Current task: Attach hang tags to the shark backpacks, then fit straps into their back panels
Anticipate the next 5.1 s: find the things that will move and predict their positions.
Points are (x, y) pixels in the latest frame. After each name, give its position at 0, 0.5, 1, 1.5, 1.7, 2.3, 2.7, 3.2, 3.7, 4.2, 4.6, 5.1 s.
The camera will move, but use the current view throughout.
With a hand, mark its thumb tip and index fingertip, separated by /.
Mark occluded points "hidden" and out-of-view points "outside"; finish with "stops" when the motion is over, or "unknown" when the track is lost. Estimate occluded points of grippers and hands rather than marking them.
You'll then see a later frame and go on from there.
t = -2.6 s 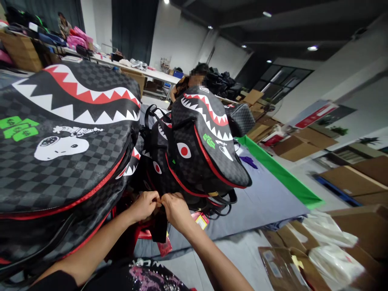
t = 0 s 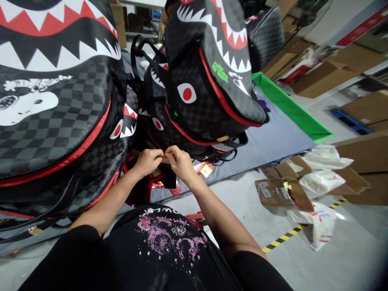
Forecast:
red hang tag with yellow barcode label: (159, 169) (158, 171) (158, 171) (159, 171) (159, 171) (166, 160) (166, 160) (166, 160) hidden hidden hidden hidden
red hang tag with yellow barcode label: hidden hidden hidden hidden hidden hidden hidden (153, 172) (168, 173) (173, 155) (188, 148) (193, 158)
bunch of red hang tags: (131, 164) (131, 164) (131, 164) (131, 164) (131, 164) (138, 184) (139, 183) (140, 179) (135, 162) stops
left hand: (162, 158)/(164, 161) (161, 159)/(164, 161) (161, 159)/(164, 161) (162, 159)/(164, 161) (162, 158)/(164, 155) (137, 170)/(135, 164) (139, 167)/(139, 166) (139, 164)/(136, 155) (174, 161)/(177, 160) (182, 132)/(184, 133) (200, 130)/(203, 133) (199, 151)/(203, 135)
right hand: (168, 153)/(166, 155) (168, 156)/(166, 157) (168, 157)/(165, 158) (169, 157)/(166, 158) (170, 158)/(167, 157) (141, 176)/(142, 175) (142, 176)/(144, 176) (165, 167)/(162, 171) (173, 164)/(169, 167) (205, 131)/(207, 122) (213, 135)/(214, 128) (251, 128)/(248, 131)

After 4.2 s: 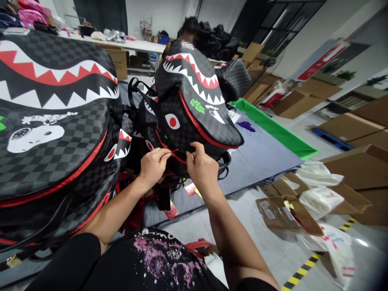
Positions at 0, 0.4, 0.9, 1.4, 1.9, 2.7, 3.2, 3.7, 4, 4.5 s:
red hang tag with yellow barcode label: (162, 175) (175, 168) (178, 177) (177, 168) (182, 168) (179, 169) (177, 167) (178, 169) stops
left hand: (169, 154)/(172, 154) (185, 151)/(188, 154) (184, 171)/(187, 156) (173, 156)/(172, 155) (187, 159)/(188, 160) (176, 161)/(179, 163) (174, 161)/(178, 163) (173, 162)/(182, 160) (174, 163)/(183, 162) (179, 164)/(186, 165)
right hand: (189, 152)/(190, 145) (196, 156)/(196, 150) (222, 152)/(221, 153) (202, 152)/(199, 153) (192, 158)/(190, 162) (185, 162)/(184, 167) (185, 157)/(182, 159) (186, 158)/(183, 162) (188, 160)/(185, 163) (190, 162)/(186, 164)

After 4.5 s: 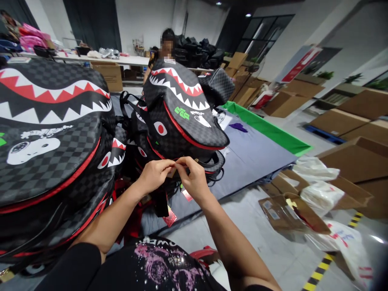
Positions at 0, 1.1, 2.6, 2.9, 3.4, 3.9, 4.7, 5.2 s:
red hang tag with yellow barcode label: (172, 171) (169, 173) (171, 174) (172, 173) (175, 180) (170, 174) stops
bunch of red hang tags: (121, 190) (121, 190) (121, 190) (121, 190) (128, 205) (132, 224) (36, 240) outside
left hand: (169, 167)/(175, 167) (165, 166)/(171, 166) (172, 171)/(174, 172) (172, 171)/(174, 171) (131, 202)/(123, 200) (116, 228)/(121, 225) unknown
right hand: (177, 164)/(174, 166) (172, 164)/(171, 165) (178, 169)/(178, 169) (178, 168)/(179, 168) (186, 181)/(183, 173) (186, 193)/(183, 189) (136, 212)/(139, 209) (125, 212)/(130, 209)

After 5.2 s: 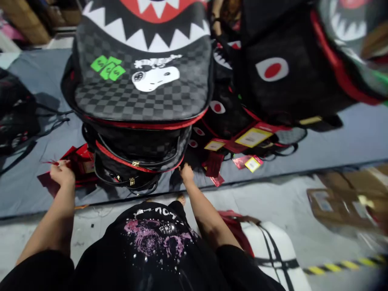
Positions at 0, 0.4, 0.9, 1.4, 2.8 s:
bunch of red hang tags: (74, 168) (77, 166) (81, 163) stops
red hang tag with yellow barcode label: hidden hidden hidden (96, 173) (102, 188)
right hand: (179, 166)/(183, 165) (180, 174)/(182, 175) (144, 213)/(143, 213) (120, 191)/(118, 185) (116, 187)/(118, 185)

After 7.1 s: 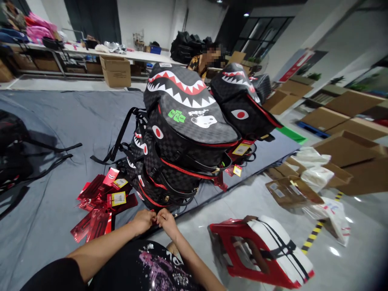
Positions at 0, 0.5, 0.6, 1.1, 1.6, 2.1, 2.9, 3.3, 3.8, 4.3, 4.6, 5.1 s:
bunch of red hang tags: (102, 204) (102, 204) (102, 204) (102, 204) (102, 204) (94, 202) (101, 199) (108, 197) stops
red hang tag with yellow barcode label: (152, 223) (146, 221) (146, 221) (138, 218) (132, 212) (121, 216) (121, 216) hidden hidden hidden hidden hidden
red hang tag with yellow barcode label: hidden hidden hidden hidden hidden (113, 200) (110, 208) (112, 209) (142, 217) (144, 218) (144, 218) (136, 218)
left hand: (154, 220)/(155, 222) (156, 222)/(153, 221) (155, 221)/(152, 222) (151, 222)/(153, 223) (149, 221)/(149, 220) (95, 204)/(88, 201) unknown
right hand: (156, 214)/(159, 216) (156, 211)/(158, 217) (155, 211)/(157, 217) (154, 212)/(156, 216) (150, 215)/(152, 217) (118, 199)/(113, 200) (123, 199)/(121, 204) (135, 216)/(131, 220) (162, 201)/(162, 193) (165, 200)/(163, 199) (172, 196)/(171, 198) (168, 193)/(166, 192)

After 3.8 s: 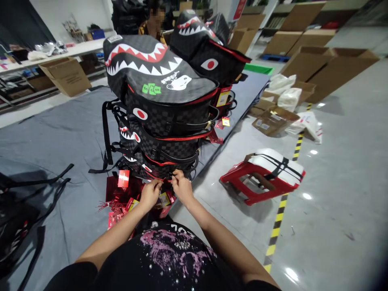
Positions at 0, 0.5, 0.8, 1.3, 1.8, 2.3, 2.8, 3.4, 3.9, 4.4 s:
left hand: (161, 183)/(164, 183) (171, 178)/(171, 182) (166, 183)/(168, 178) (163, 193)/(161, 182) (162, 184)/(162, 183) (165, 183)/(164, 184) (163, 180)/(165, 182) (162, 180)/(167, 182) (162, 182)/(165, 184) (163, 184)/(163, 183)
right hand: (174, 177)/(171, 171) (176, 174)/(174, 175) (181, 168)/(181, 170) (176, 167)/(174, 168) (168, 174)/(168, 175) (167, 177)/(167, 179) (168, 178)/(168, 182) (168, 180)/(167, 184) stops

